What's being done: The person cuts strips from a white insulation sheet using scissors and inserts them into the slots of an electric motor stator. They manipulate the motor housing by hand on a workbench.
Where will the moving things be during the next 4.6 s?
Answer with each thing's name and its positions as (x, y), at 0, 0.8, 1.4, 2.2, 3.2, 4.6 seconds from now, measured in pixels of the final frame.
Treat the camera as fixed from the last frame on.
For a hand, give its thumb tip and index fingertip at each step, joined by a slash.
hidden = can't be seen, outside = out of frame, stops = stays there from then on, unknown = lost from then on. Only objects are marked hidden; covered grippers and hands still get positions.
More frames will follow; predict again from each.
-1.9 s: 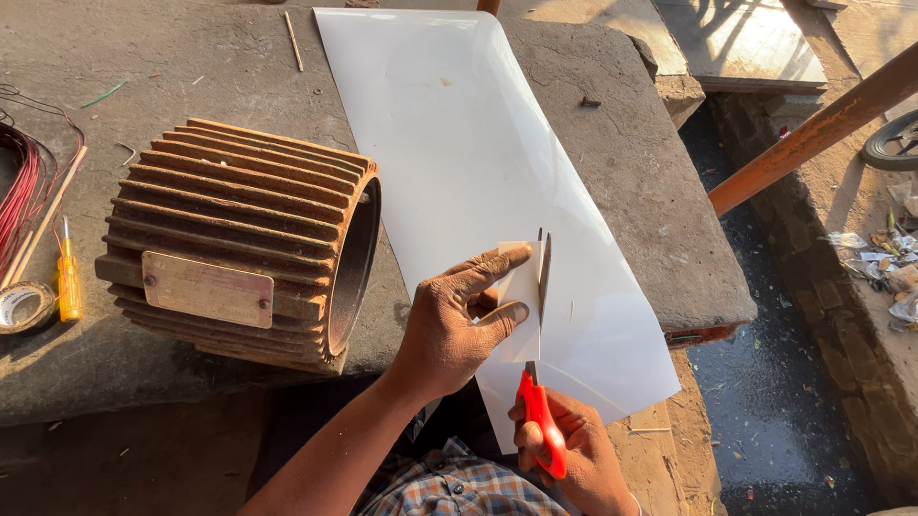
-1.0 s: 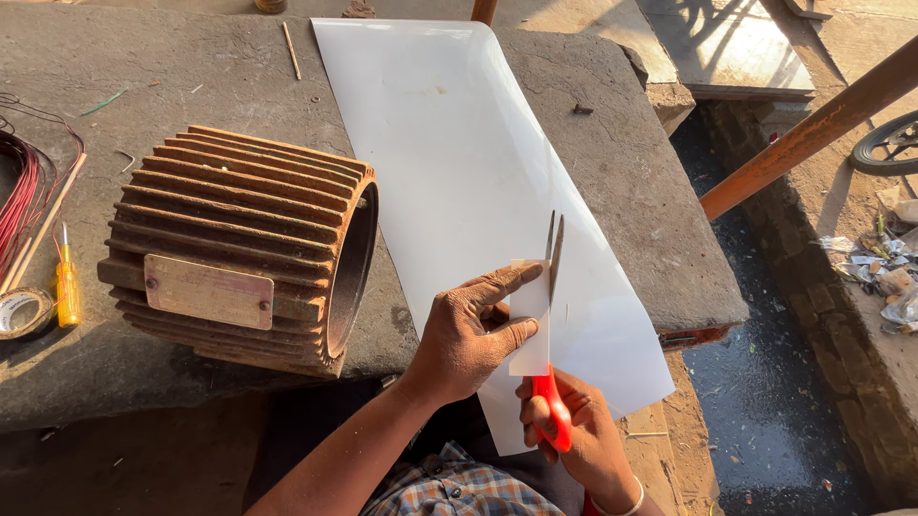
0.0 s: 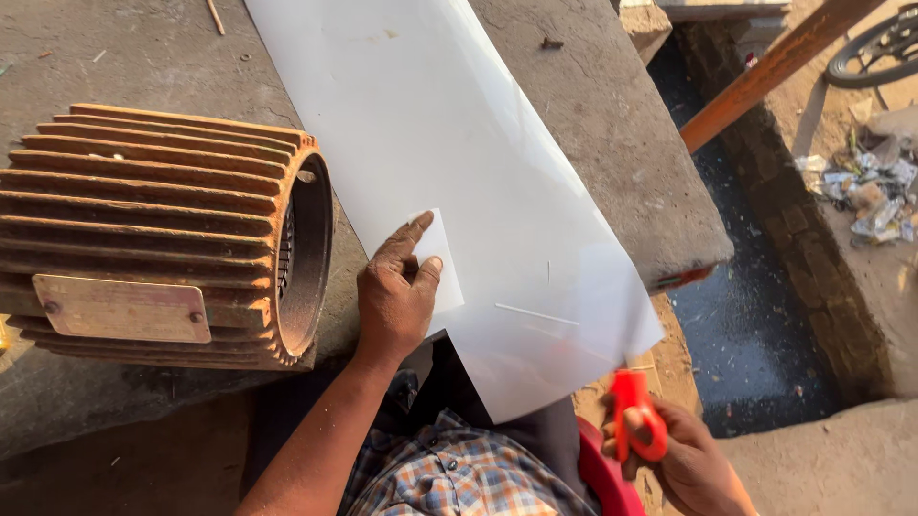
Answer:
red-handled scissors: (628, 376) (638, 355) (524, 212) stops
small white insulation strip: (438, 262) (440, 276) (452, 333) (411, 328) (315, 222) (312, 226)
rusty finned motor stator housing: (155, 238) (155, 238) (155, 238) (155, 238) (155, 238) (179, 227)
left hand: (436, 263)/(427, 216) (439, 270)/(432, 223) (435, 303)/(428, 288) (399, 333)/(395, 321) (391, 398)/(395, 378) outside
right hand: (637, 418)/(610, 413) (647, 386)/(613, 364) (484, 338)/(489, 267) (418, 357)/(402, 308) (314, 233)/(319, 222) (327, 243)/(322, 226)

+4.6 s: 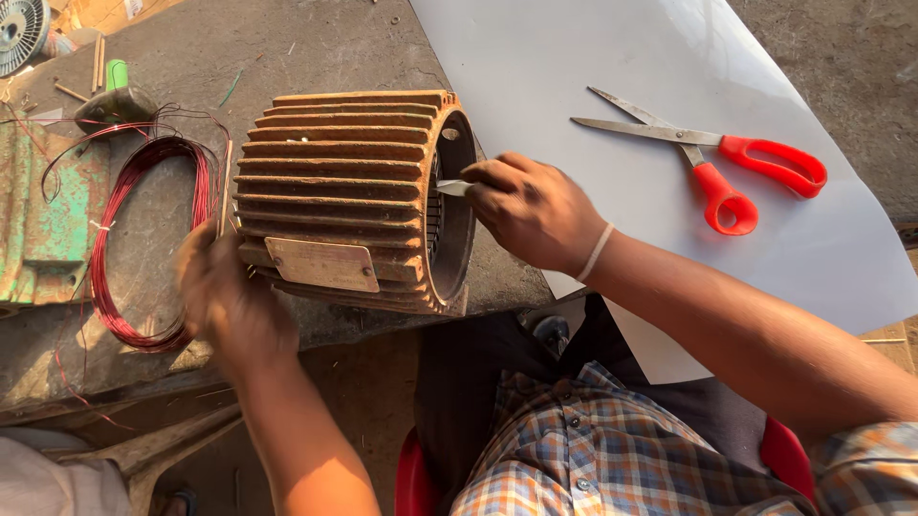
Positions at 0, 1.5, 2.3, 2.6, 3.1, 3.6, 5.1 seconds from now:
rusty finned motor stator housing: (356, 201) (353, 205) (343, 202) (346, 201) (352, 198) (346, 200) (362, 218)
left hand: (209, 247)/(217, 236) (303, 185)/(315, 181) (298, 189)/(313, 186) (297, 188)/(312, 185) (299, 193)/(315, 190) (299, 193)/(317, 190) (334, 209)/(349, 200)
right hand: (468, 203)/(462, 187) (454, 186)/(456, 172) (449, 181)/(451, 161) (447, 183)/(452, 164) (447, 183)/(452, 164) (441, 183)/(444, 165) (454, 201)/(443, 184)

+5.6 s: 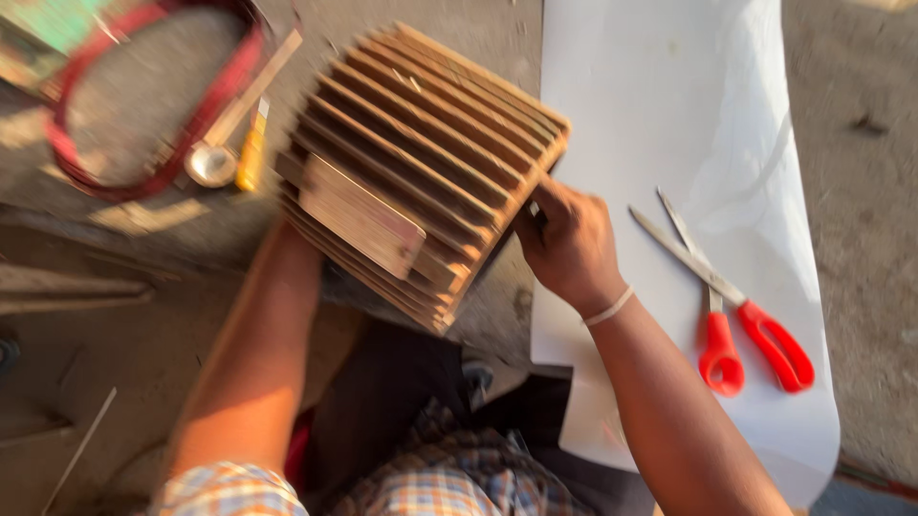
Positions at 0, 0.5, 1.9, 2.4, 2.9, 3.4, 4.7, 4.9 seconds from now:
red-handled scissors: (723, 292) (723, 292) (723, 292) (723, 292) (717, 285) (801, 338) (605, 444) (610, 440)
small white insulation strip: hidden (489, 202) (564, 230) (562, 341) (569, 364) (628, 358) (644, 307) (648, 317)
rusty finned motor stator housing: (420, 176) (405, 207) (390, 182) stops
left hand: (370, 138)/(388, 140) (359, 137)/(376, 140) (281, 112)/(308, 113) (586, 392)/(583, 332) (572, 368)/(591, 332) (586, 394)/(633, 349) (635, 366)/(661, 290) (642, 374)/(672, 300)
right hand: (516, 212)/(508, 177) (500, 201)/(505, 199) (543, 224)/(560, 207) (601, 406)/(620, 396) (731, 358)/(762, 318) (770, 422)/(752, 373) outside/(582, 477) outside/(582, 477)

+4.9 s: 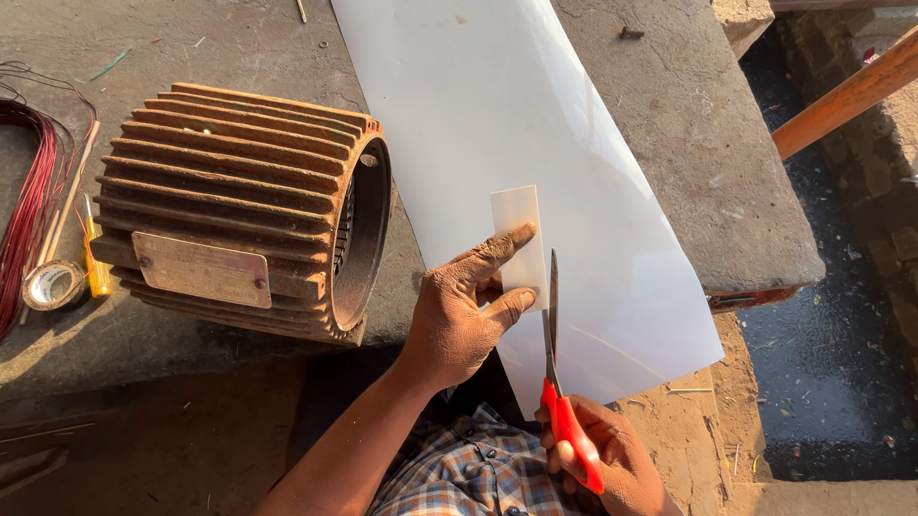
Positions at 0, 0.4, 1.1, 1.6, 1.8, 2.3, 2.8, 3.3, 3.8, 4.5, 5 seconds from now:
red-handled scissors: (552, 373) (552, 367) (550, 368) (555, 366) (554, 366) (557, 365) (560, 363) (568, 366) stops
small white insulation strip: (519, 249) (521, 250) (518, 251) (528, 267) (527, 269) (533, 283) (541, 295) (548, 306) (556, 317) (544, 310) (551, 322)
left hand: (534, 298)/(530, 228) (534, 301)/(532, 232) (537, 296)/(530, 225) (540, 305)/(536, 233) (543, 307)/(538, 237) (545, 315)/(545, 247) (549, 329)/(553, 262) (559, 339)/(562, 272) (566, 349)/(567, 287) (557, 331)/(553, 278) (562, 339)/(559, 288)
right hand: (559, 443)/(544, 415) (559, 439)/(545, 415) (555, 435)/(546, 419) (562, 437)/(545, 420) (562, 434)/(543, 420) (562, 430)/(543, 417) (565, 427)/(545, 410) (572, 420)/(550, 407) (571, 417)/(550, 405) (574, 425)/(549, 407) (569, 416)/(547, 404)

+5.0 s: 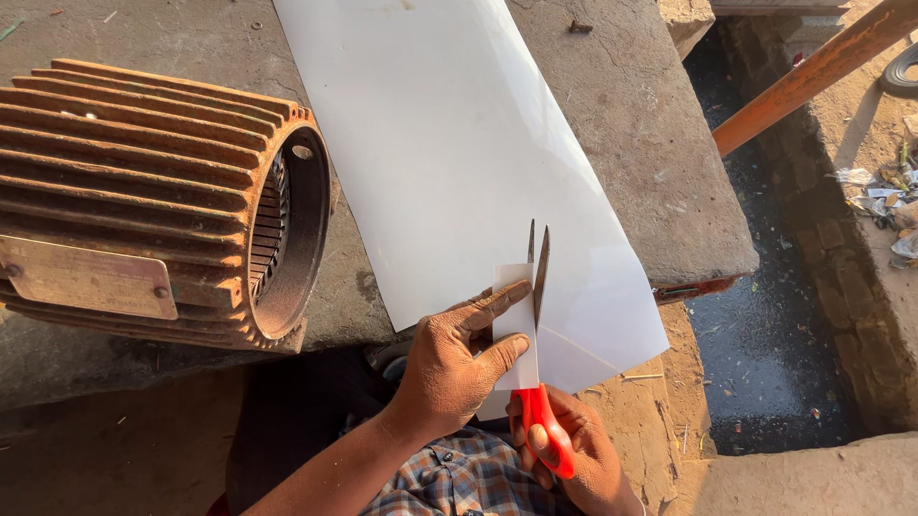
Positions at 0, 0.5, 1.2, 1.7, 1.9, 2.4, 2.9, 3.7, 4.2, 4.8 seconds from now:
red-handled scissors: (532, 373) (541, 365) (543, 360) (599, 315) (600, 296) (627, 293) (611, 293) (575, 282) (512, 353) (515, 349)
small white insulation strip: (515, 324) (519, 334) (521, 344) (490, 304) (486, 317) (524, 369) (505, 394) (468, 312) (442, 276) (453, 285)
left hand: (526, 342)/(523, 289) (530, 350)/(527, 300) (535, 361)/(533, 311) (512, 317)/(482, 261) (520, 339)/(517, 303) (494, 402)/(523, 392) (501, 409)/(527, 399) (516, 326)/(518, 285) (500, 280)/(480, 245) (509, 295)/(501, 266)
right hand: (533, 420)/(511, 406) (535, 415)/(512, 404) (540, 412)/(514, 393) (547, 382)/(549, 360) (542, 363)/(548, 340) (568, 363)/(572, 334) (558, 366)/(567, 342) (540, 365)/(538, 340) (511, 429)/(498, 403) (505, 422)/(499, 402)

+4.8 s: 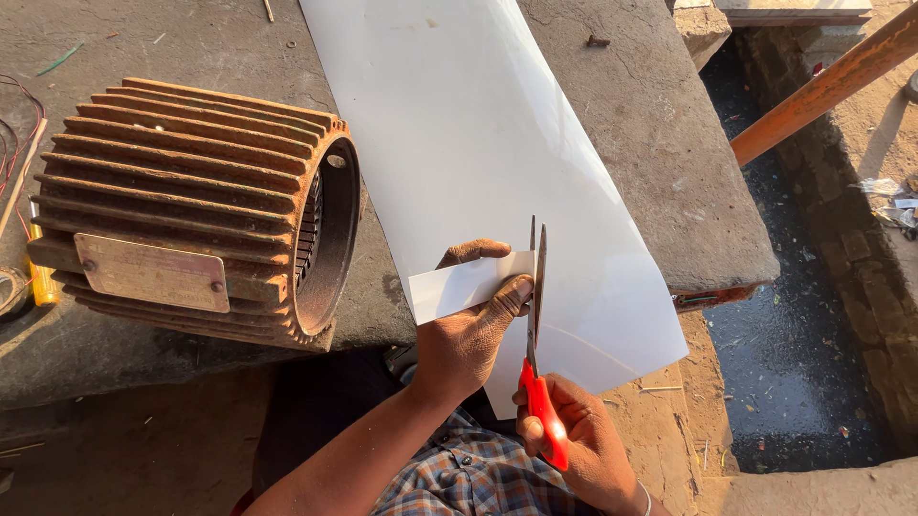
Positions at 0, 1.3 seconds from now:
red-handled scissors: (532, 350) (632, 299)
right hand: (523, 420)/(516, 402) (601, 369)/(588, 342)

